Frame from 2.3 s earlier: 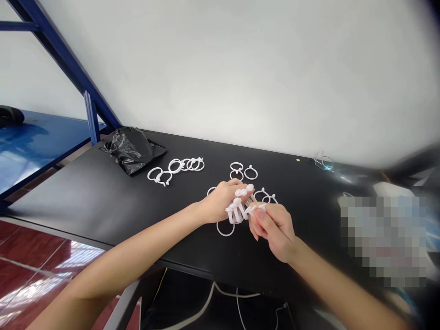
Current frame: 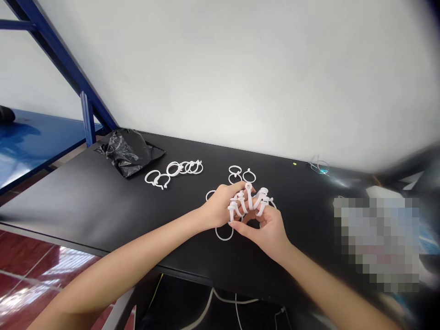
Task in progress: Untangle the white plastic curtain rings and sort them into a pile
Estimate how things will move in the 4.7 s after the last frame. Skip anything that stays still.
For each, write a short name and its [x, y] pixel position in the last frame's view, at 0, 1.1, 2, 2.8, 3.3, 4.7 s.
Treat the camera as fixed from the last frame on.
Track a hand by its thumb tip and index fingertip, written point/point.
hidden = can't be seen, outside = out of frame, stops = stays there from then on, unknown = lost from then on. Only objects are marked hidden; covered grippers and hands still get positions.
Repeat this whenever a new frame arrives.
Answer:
bunch of white curtain rings: [246, 202] [256, 191] [257, 192] [241, 191] [179, 177] [181, 175]
left hand: [247, 209]/[252, 198] [244, 194]/[231, 199] [244, 196]/[249, 186] [235, 193]/[241, 190] [172, 174]/[184, 174] [247, 185]/[249, 175]
right hand: [231, 223]/[235, 217] [249, 193]/[247, 209] [252, 196]/[251, 217] [246, 204]/[244, 198] [263, 186]/[256, 185] [267, 197]/[266, 200]

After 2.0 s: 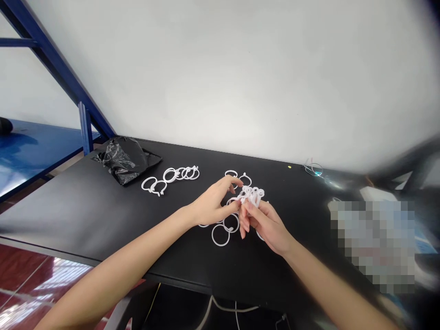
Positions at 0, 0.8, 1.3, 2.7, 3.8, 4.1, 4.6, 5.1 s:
bunch of white curtain rings: [250, 196] [235, 196] [175, 183] stops
bunch of white curtain rings: hidden hidden [240, 180] [240, 180] [251, 183] [258, 179] [240, 191] [243, 187]
left hand: [239, 201]/[243, 190] [230, 197]/[236, 195] [168, 180]/[181, 179] [242, 189]/[244, 179] [238, 195]/[238, 189] [240, 190]/[236, 190] [225, 201]/[222, 201] [222, 199]/[221, 200]
right hand: [246, 200]/[246, 221] [239, 208]/[238, 202] [257, 190]/[250, 189] [262, 201]/[261, 203] [256, 187]/[256, 190] [256, 182]/[258, 186] [245, 202]/[240, 203] [245, 195]/[244, 199]

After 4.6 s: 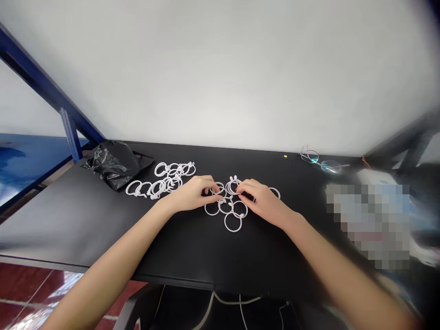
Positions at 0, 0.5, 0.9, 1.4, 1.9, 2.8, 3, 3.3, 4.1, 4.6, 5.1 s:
bunch of white curtain rings: [233, 186] [236, 182] [239, 179] [238, 179] [227, 184] [226, 192] [228, 199] [228, 201] [223, 195] [234, 209] [227, 201]
left hand: [221, 197]/[219, 197] [218, 196]/[218, 196] [210, 194]/[216, 192] [217, 188]/[217, 174] [215, 169]/[224, 170] [216, 170]/[237, 172] [215, 170]/[241, 177] [213, 168]/[240, 171] [199, 167]/[246, 203] [256, 273]/[258, 239] [224, 192]/[250, 232]
right hand: [241, 196]/[236, 198] [241, 189]/[240, 193] [242, 188]/[244, 191] [242, 189]/[243, 191] [239, 194]/[237, 197] [234, 207]/[230, 199] [232, 212]/[224, 200] [239, 194]/[228, 193] [249, 188]/[226, 182] [229, 212]/[220, 201] [243, 213]/[226, 201]

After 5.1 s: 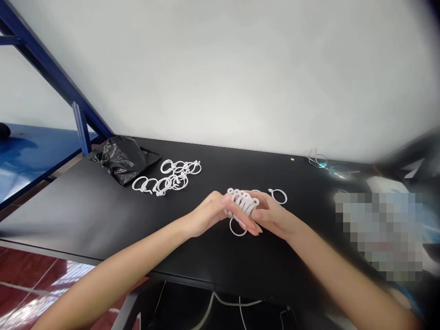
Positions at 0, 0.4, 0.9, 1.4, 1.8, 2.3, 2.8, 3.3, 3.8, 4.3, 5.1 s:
bunch of white curtain rings: [242, 203] [244, 206] [240, 208] [238, 213] [237, 214] [233, 209] [234, 215] [230, 213] [229, 209] [228, 207] [238, 199]
left hand: [234, 193]/[258, 234] [245, 215]/[228, 208] [230, 206]/[247, 194] [236, 213]/[247, 201] [236, 216]/[242, 204] [231, 211]/[234, 206] [233, 214]/[234, 212] [233, 204]/[232, 204] [231, 206]/[227, 211] [235, 208]/[228, 213] [228, 198]/[223, 207]
right hand: [250, 215]/[233, 202] [248, 215]/[241, 212] [231, 227]/[235, 221] [235, 201]/[228, 226] [225, 216]/[226, 229] [238, 201]/[226, 222] [234, 201]/[223, 231] [234, 218]/[231, 224] [235, 207]/[239, 229] [234, 212]/[233, 230] [235, 204]/[232, 209]

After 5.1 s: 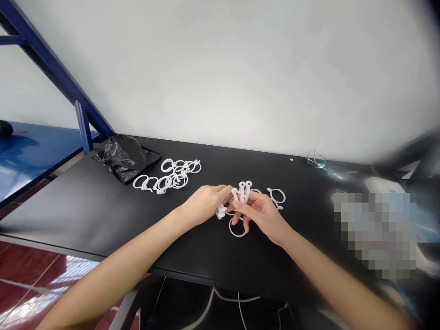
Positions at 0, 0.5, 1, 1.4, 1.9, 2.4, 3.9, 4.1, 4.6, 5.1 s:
bunch of white curtain rings: [237, 197] [242, 195] [240, 199] [244, 196] [243, 198] [246, 198] [194, 169] [198, 170] [202, 171] [202, 171]
left hand: [227, 196]/[223, 205] [233, 190]/[227, 198] [229, 204]/[242, 191] [231, 194]/[231, 201] [234, 196]/[234, 204] [234, 200]/[227, 210] [246, 207]/[247, 223] [237, 190]/[239, 200] [219, 173]/[220, 169] [236, 221]/[242, 207]
right hand: [234, 202]/[231, 207] [238, 197]/[234, 209] [225, 215]/[228, 217] [232, 205]/[230, 212] [234, 210]/[227, 213] [237, 203]/[239, 226] [189, 178]/[193, 175] [194, 169]/[195, 170] [269, 175]/[268, 178] [279, 204]/[276, 201]

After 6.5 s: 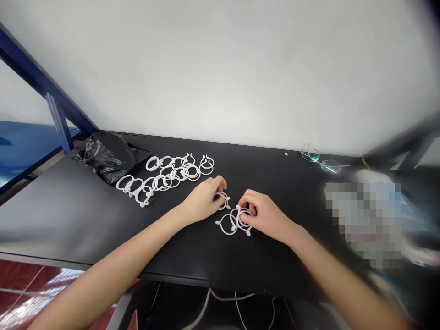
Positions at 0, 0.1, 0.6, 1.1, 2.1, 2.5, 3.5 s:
bunch of white curtain rings: [235, 214] [235, 215] [239, 217] [242, 212] [235, 203] stops
left hand: [220, 197]/[224, 192] [220, 193]/[223, 184] [222, 182]/[224, 175] [235, 193]/[241, 193] [235, 198]/[241, 189] [240, 202]/[243, 190] [227, 177]/[244, 180]
right hand: [246, 214]/[243, 214] [246, 214]/[244, 214] [247, 215]/[245, 215] [248, 209]/[246, 210] [247, 204]/[240, 203] [250, 206]/[251, 207] [239, 220]/[234, 199]

